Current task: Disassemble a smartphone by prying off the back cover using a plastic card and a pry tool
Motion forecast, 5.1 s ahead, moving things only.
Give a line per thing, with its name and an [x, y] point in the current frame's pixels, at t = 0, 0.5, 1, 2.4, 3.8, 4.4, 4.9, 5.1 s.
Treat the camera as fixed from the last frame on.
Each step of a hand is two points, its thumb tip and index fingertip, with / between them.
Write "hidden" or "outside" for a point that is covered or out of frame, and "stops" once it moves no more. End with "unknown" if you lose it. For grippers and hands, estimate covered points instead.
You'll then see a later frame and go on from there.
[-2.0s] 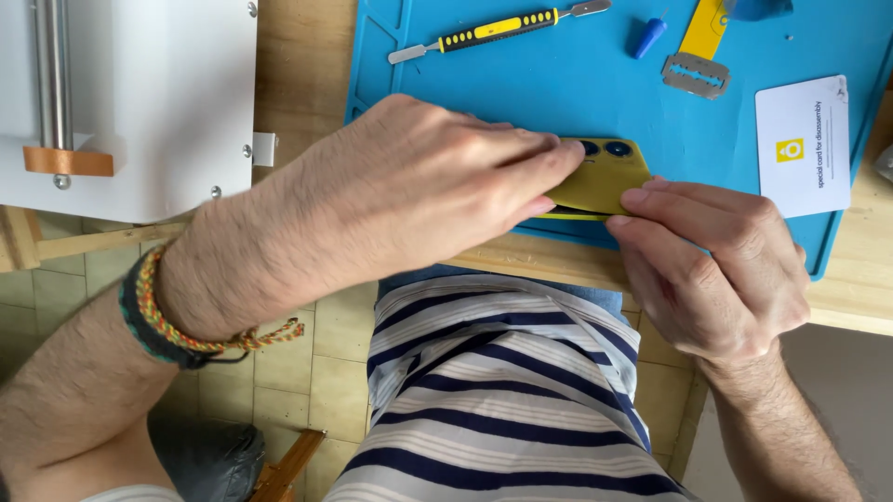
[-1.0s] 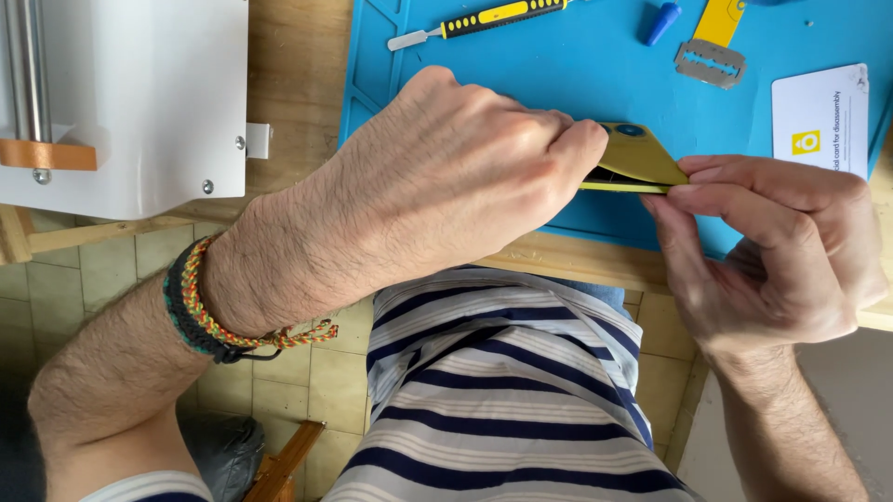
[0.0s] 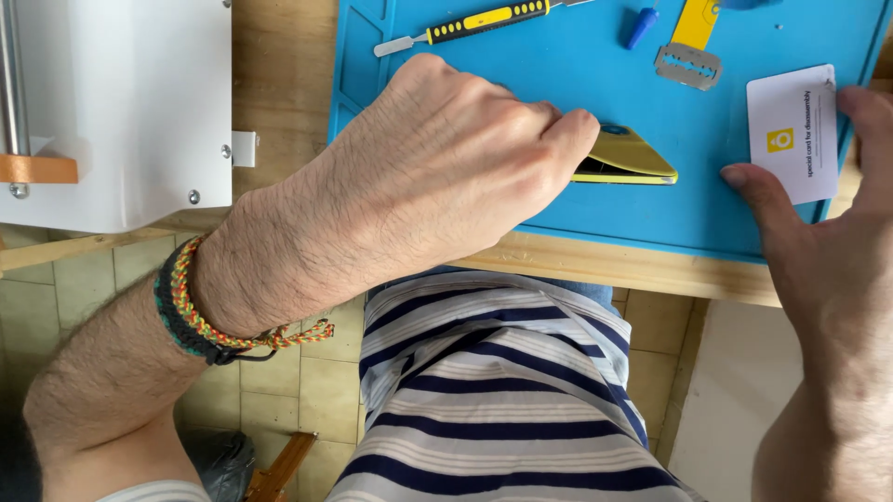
yellow-green smartphone: [537, 148] [528, 142] [515, 148] [523, 143] [511, 158] stops
white plastic disassembly card: [793, 135] [783, 144] [771, 153] [602, 237] [564, 238] [551, 243] [579, 239] [583, 266]
left hand: [485, 124]/[511, 164] [477, 126]/[506, 163] [472, 130]/[498, 166] [492, 129]/[509, 166] [490, 137]/[495, 186] [492, 132]/[494, 184] [498, 125]/[499, 191] [502, 125]/[502, 187]

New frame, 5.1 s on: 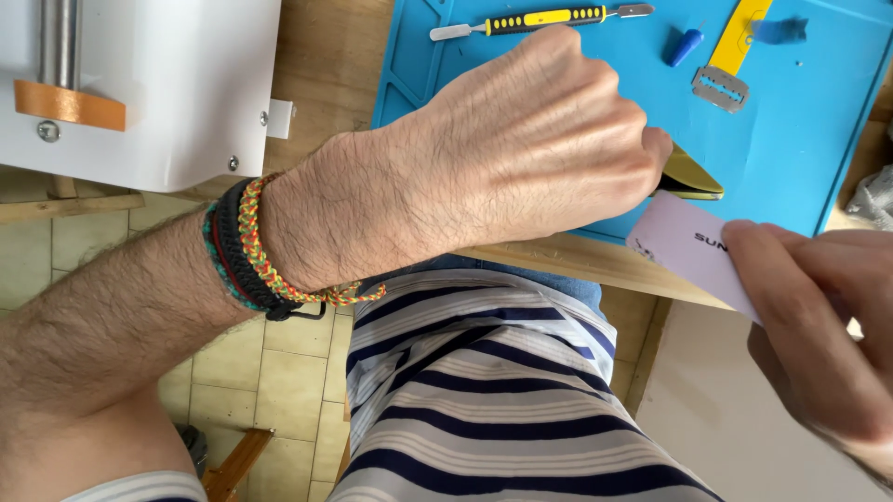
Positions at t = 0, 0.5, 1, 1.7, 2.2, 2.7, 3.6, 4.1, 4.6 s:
yellow-green smartphone: [582, 153] [582, 149] [581, 148] [580, 151] [582, 153] [577, 145] [574, 146] [574, 150] [564, 130]
white plastic disassembly card: [703, 255] [688, 227] [701, 228] [693, 225] [697, 230] [688, 217] [668, 215] [669, 223] [655, 194]
left hand: [569, 118]/[567, 178] [570, 118]/[568, 176] [574, 112]/[567, 172] [572, 120]/[567, 176] [570, 118]/[566, 173] [570, 116]/[563, 164] [551, 118]/[552, 167] [578, 145]/[602, 161] [544, 113]/[580, 144]
right hand: [792, 258]/[737, 219] [771, 216]/[712, 196] [805, 226]/[742, 204] [793, 225]/[732, 194] [796, 228]/[732, 201] [777, 219]/[729, 192] [709, 184]/[697, 191] [706, 195]/[691, 198] [692, 192]/[698, 174]

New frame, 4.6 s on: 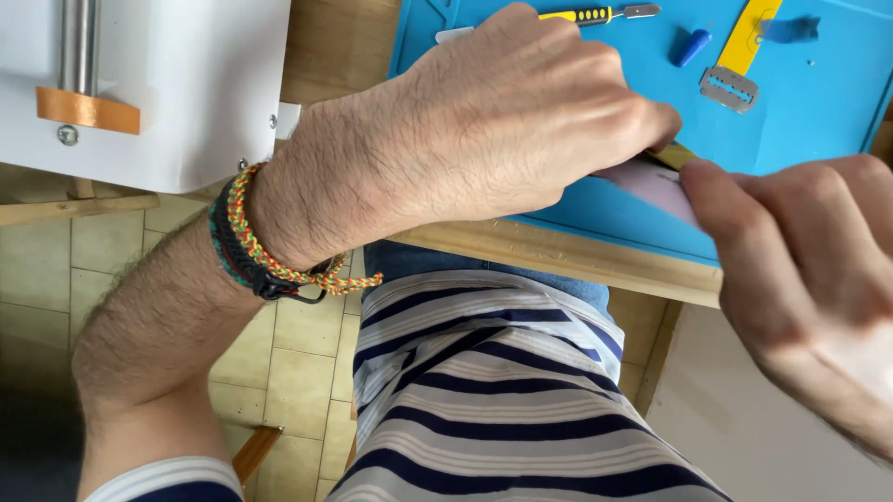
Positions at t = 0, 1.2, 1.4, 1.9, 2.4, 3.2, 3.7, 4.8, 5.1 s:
yellow-green smartphone: [572, 128] [565, 130] [566, 131] [571, 135] [571, 133] [579, 139] [579, 143] [596, 149] [592, 141]
white plastic disassembly card: [664, 192] [660, 207] [668, 208] [674, 217] [677, 216] [694, 223] [690, 226] [710, 270] [827, 172]
left hand: [553, 111]/[588, 143] [569, 82]/[682, 83] [586, 85]/[688, 76] [613, 92]/[704, 68] [606, 89]/[703, 67] [569, 73]/[708, 62] [587, 76]/[681, 75] [598, 83]/[660, 109] [553, 87]/[644, 124]
right hand: [701, 190]/[708, 172] [645, 180]/[691, 173] [674, 177]/[729, 211] [689, 182]/[716, 212] [663, 186]/[713, 203] [812, 230]/[747, 218] [714, 226]/[727, 201] [752, 279]/[756, 229] [854, 185]/[869, 213]

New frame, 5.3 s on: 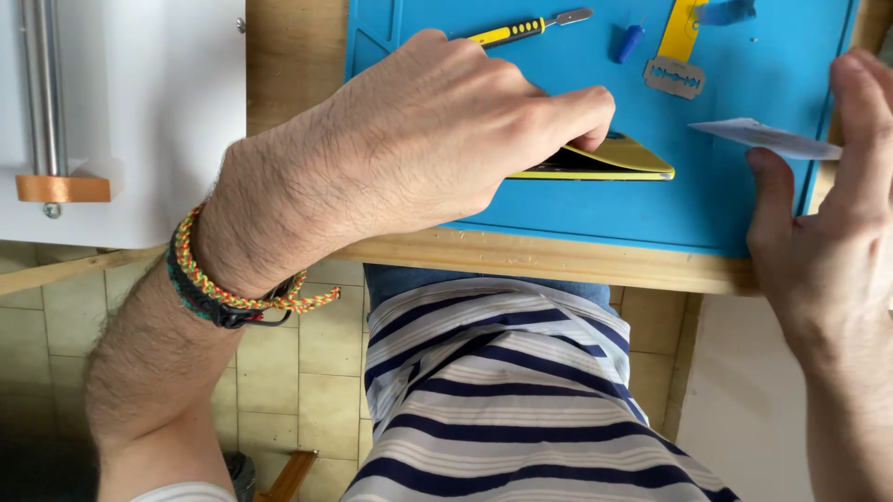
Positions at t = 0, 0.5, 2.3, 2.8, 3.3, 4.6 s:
yellow-green smartphone: [527, 146] [530, 152] [528, 147] [533, 145] [520, 150] [507, 156]
white plastic disassembly card: [767, 138] [764, 87] [764, 87] [761, 103] hidden [647, 206]
left hand: [473, 112]/[556, 135] [488, 133]/[568, 157] [548, 125]/[574, 147] [533, 134]/[573, 156] [518, 143]/[555, 161] [508, 146]/[535, 174]
right hand: [765, 152]/[840, 80] [621, 157]/[625, 128] [611, 186]/[638, 131] [731, 149]/[765, 89] unknown

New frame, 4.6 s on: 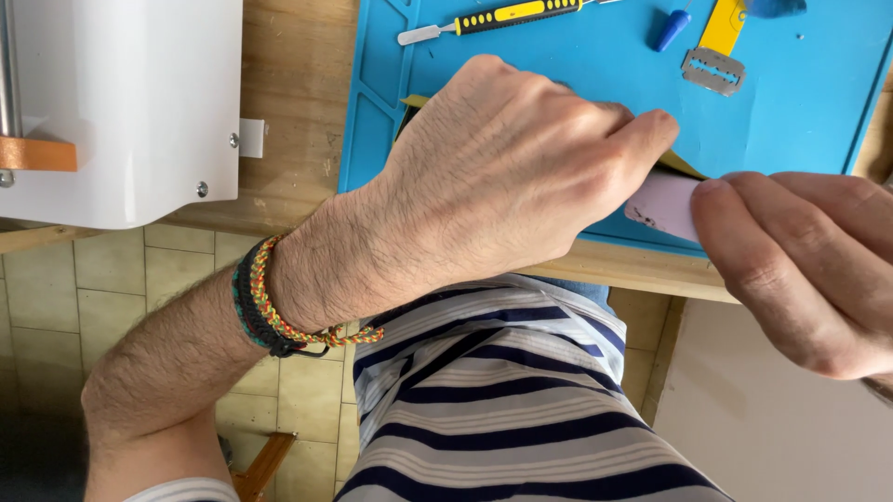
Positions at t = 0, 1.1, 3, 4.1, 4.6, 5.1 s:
yellow-green smartphone: [554, 145] [555, 146] [555, 146] [573, 152] stops
white plastic disassembly card: [694, 209] [716, 211] [712, 246] hidden hidden [692, 235]
left hand: [555, 134]/[586, 167] [546, 133]/[583, 165] [548, 129]/[578, 160] [575, 123]/[613, 168] [591, 126]/[621, 166] [580, 145]/[608, 176]
right hand: [721, 227]/[706, 195] [753, 222]/[717, 197] [769, 261]/[744, 240] unknown

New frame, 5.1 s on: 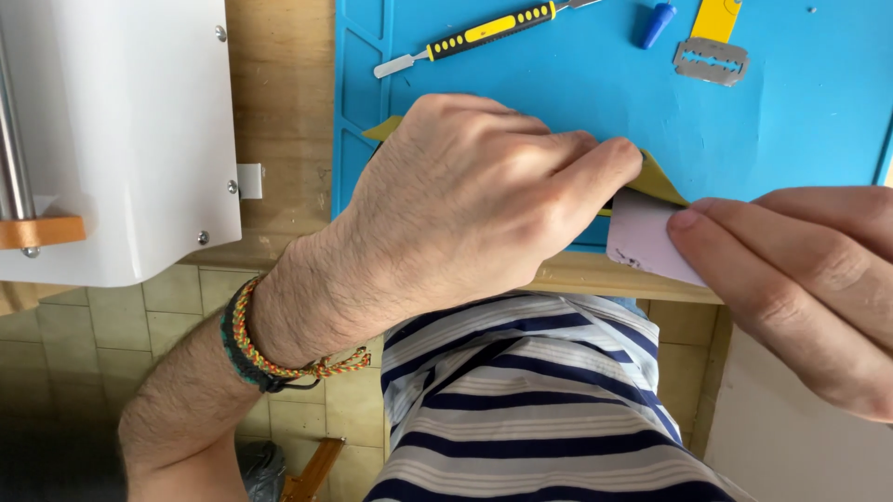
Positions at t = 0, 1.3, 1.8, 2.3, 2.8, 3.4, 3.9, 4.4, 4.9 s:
yellow-green smartphone: [530, 167] [522, 164] [518, 167] [525, 174] [537, 170] [517, 192] [520, 199] stops
white plastic disassembly card: [675, 241] hidden [707, 242] [866, 172] [833, 195] [671, 394] [667, 366] stops
left hand: [541, 159]/[571, 189] [510, 138]/[556, 179] [504, 149]/[550, 182] [522, 150]/[557, 188] [556, 131]/[585, 183] [596, 225]/[586, 223] [579, 246]/[586, 238] [586, 270]/[636, 219] [582, 260]/[626, 256]

